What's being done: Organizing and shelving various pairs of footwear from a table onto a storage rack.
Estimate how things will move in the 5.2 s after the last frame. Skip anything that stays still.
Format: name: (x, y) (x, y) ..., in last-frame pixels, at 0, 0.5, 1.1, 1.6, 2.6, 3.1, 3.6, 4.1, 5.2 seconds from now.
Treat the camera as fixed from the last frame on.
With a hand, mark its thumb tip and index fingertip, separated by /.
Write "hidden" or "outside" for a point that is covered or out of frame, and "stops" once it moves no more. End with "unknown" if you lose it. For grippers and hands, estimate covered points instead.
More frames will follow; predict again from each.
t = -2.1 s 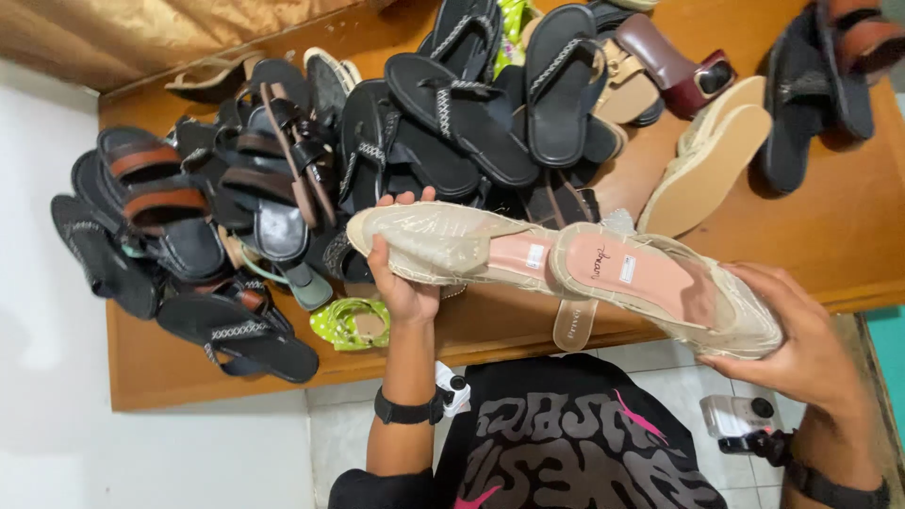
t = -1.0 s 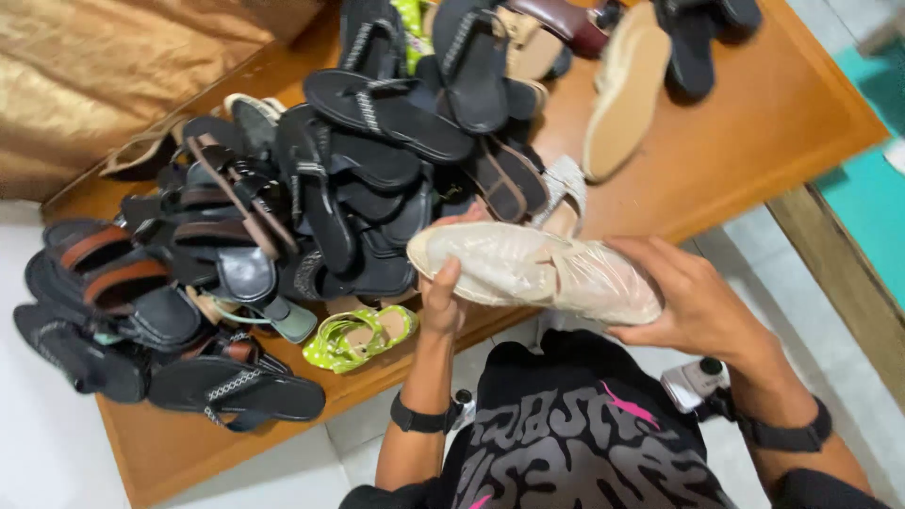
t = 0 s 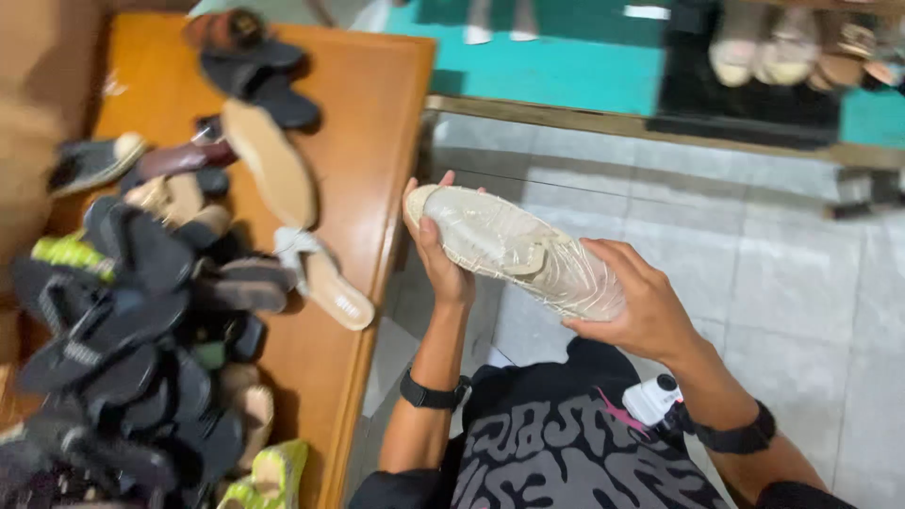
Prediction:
pair of beige mesh espadrilles: (516, 252) (697, 220) (660, 159) (642, 77) (662, 48) (670, 45) (688, 45) (688, 45) hidden
left hand: (422, 213)/(421, 178) (621, 140)/(616, 117) (650, 138)/(627, 119) (636, 99)/(624, 73) (653, 58)/(646, 31) (662, 50)/(654, 26) (577, 111)/(572, 90) (414, 250)/(403, 240) outside
right hand: (567, 325)/(585, 242) (720, 309)/(751, 237) (658, 213)/(678, 188) (635, 113)/(659, 102) (656, 77)/(680, 48) (678, 99)/(690, 82) (663, 139)/(663, 125) (610, 186)/(598, 173) (336, 273)/(327, 265)

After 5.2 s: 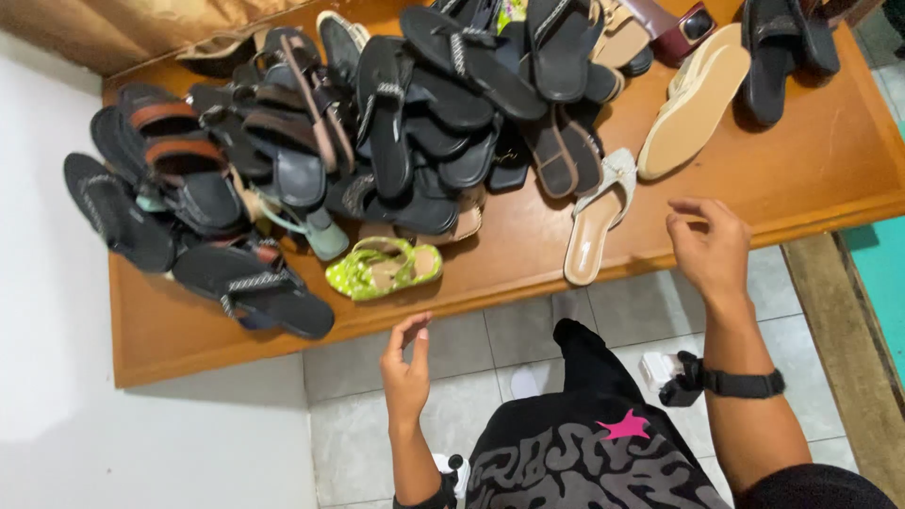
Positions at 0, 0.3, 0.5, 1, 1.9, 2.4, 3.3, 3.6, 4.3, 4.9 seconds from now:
pair of cream and gold espadrilles: (693, 102) (693, 102) (638, 112) (647, 134) (496, 161) (468, 132) (518, 143) (503, 139) (477, 145) (466, 149)
left hand: (422, 328)/(424, 315) (458, 221)/(461, 210) (473, 176)/(478, 160) (471, 149)/(478, 137) (434, 147)/(460, 114) (383, 131)/(399, 89) (329, 131)/(350, 98) (354, 132)/(374, 97) (384, 138)/(410, 110) (364, 139)/(399, 104)
right hand: (674, 214)/(675, 199) (676, 133)/(686, 120) (618, 128)/(682, 99) (640, 141)/(689, 126) (535, 153)/(506, 167) (542, 186)/(531, 122) (698, 199)/(681, 134) (635, 182)/(615, 125) (550, 182)/(540, 126) (539, 195)/(531, 138)

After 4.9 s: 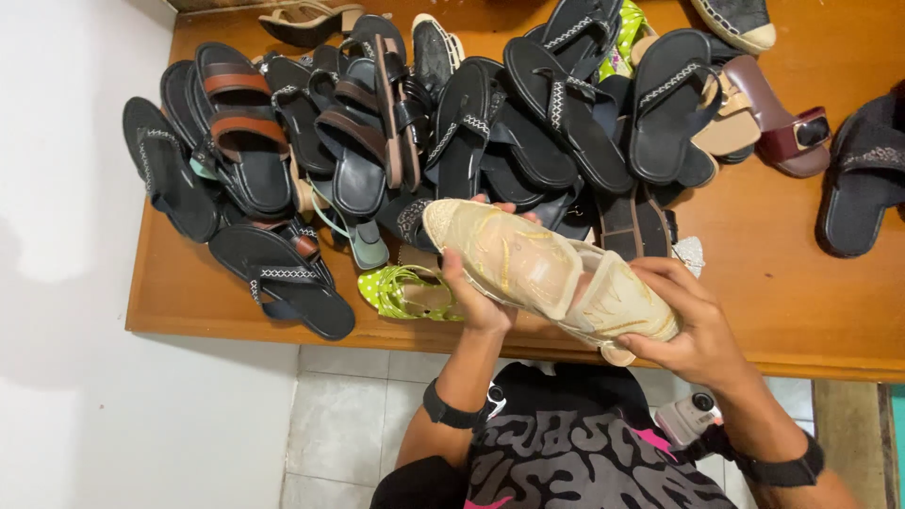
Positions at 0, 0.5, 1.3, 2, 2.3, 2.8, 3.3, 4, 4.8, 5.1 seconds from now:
pair of cream and gold espadrilles: (552, 276) (586, 289) (861, 453) outside outside outside outside outside hidden hidden
left hand: (442, 248)/(481, 197) (479, 255)/(528, 199) (869, 336)/outside outside outside outside outside outside (680, 364)/(685, 356) (506, 370)/(509, 359)
right hand: (621, 339)/(625, 273) (648, 360)/(678, 290) outside/(881, 497) outside outside outside outside outside (824, 481)/(819, 463) (721, 406)/(716, 389)

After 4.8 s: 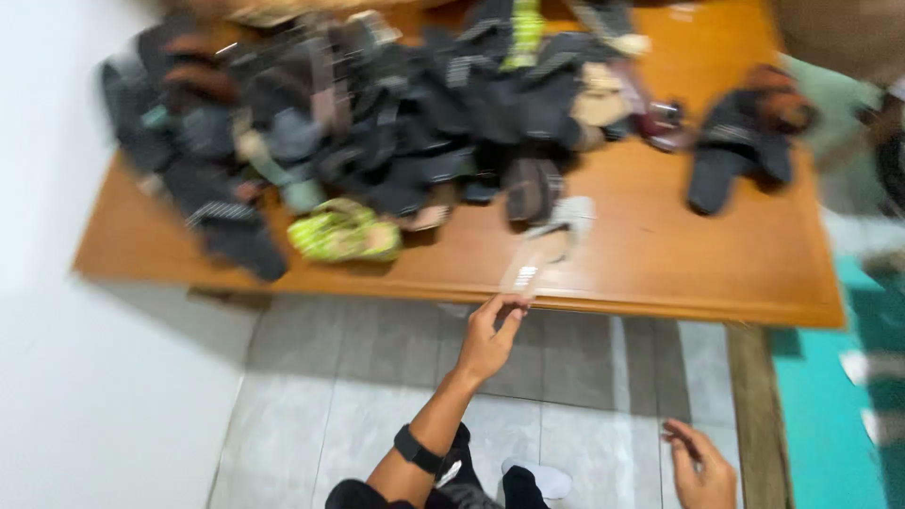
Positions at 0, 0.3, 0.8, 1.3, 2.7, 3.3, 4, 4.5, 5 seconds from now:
black flip-flop with white-stitched straps: (226, 219) (226, 219) (226, 219) (255, 249) (368, 211) (401, 230) (376, 240) (355, 249) (322, 268)
black flip-flop with white-stitched straps: (134, 113) (134, 113) (134, 113) (134, 113) (185, 166) (165, 186) (237, 220) (302, 213) (286, 218)
left hand: (518, 309)/(523, 302) (353, 318)/(359, 309) (212, 270)/(219, 263) (233, 246)/(218, 242) (191, 169)/(155, 162) (129, 185)/(134, 189) (239, 210)/(245, 195) (303, 227)/(328, 221) (298, 230)/(334, 233)
right hand: (677, 440)/(672, 423) (573, 363)/(569, 348) (401, 217)/(396, 206) (387, 167)/(383, 157) (361, 252)/(373, 236) (400, 281)/(411, 248) unknown

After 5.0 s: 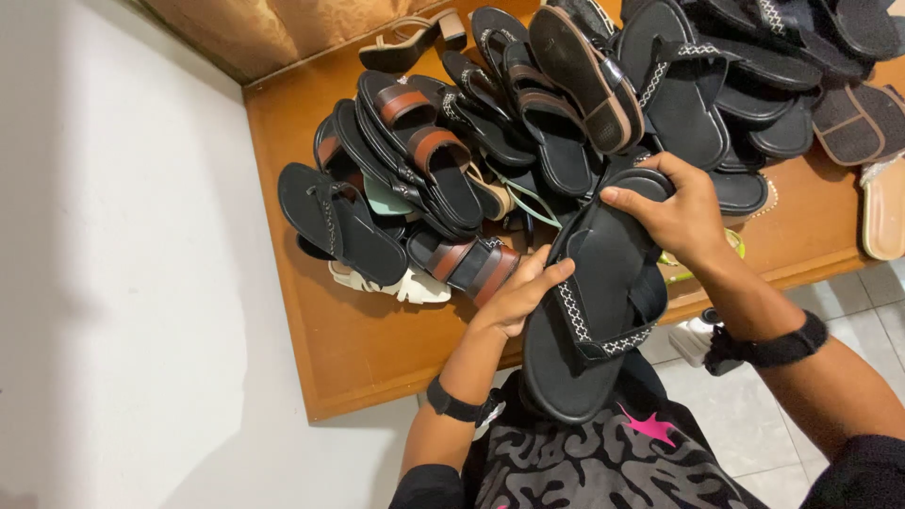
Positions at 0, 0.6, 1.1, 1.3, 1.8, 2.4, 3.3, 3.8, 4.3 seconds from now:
black flip-flop with white-stitched straps: (597, 294) (591, 303) (646, 295) (701, 319) outside outside hidden hidden hidden
black flip-flop with white-stitched straps: (566, 254) (556, 263) (594, 244) (646, 246) (878, 374) outside hidden hidden hidden
left hand: (567, 262)/(566, 249) (578, 293)/(572, 253) (617, 274)/(617, 247) (654, 267)/(668, 261) outside outside unknown
right hand: (608, 196)/(627, 181) (620, 205)/(623, 179) (664, 324)/(683, 266) (720, 344)/(738, 290) outside outside unknown

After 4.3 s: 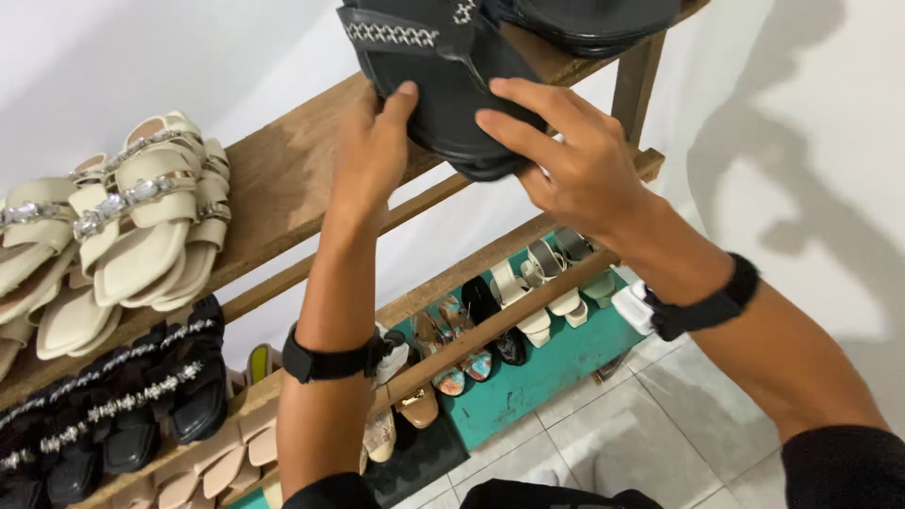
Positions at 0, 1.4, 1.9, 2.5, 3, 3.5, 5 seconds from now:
black flip-flop with white-stitched straps: (445, 71) (487, 8) hidden hidden hidden hidden hidden
black flip-flop with white-stitched straps: (460, 158) (503, 84) hidden hidden hidden hidden hidden
left hand: (406, 90)/(417, 90) (484, 38)/(422, 44) (351, 245)/(340, 223) outside outside outside outside
right hand: (526, 148)/(486, 118) (528, 119)/(519, 38) unknown

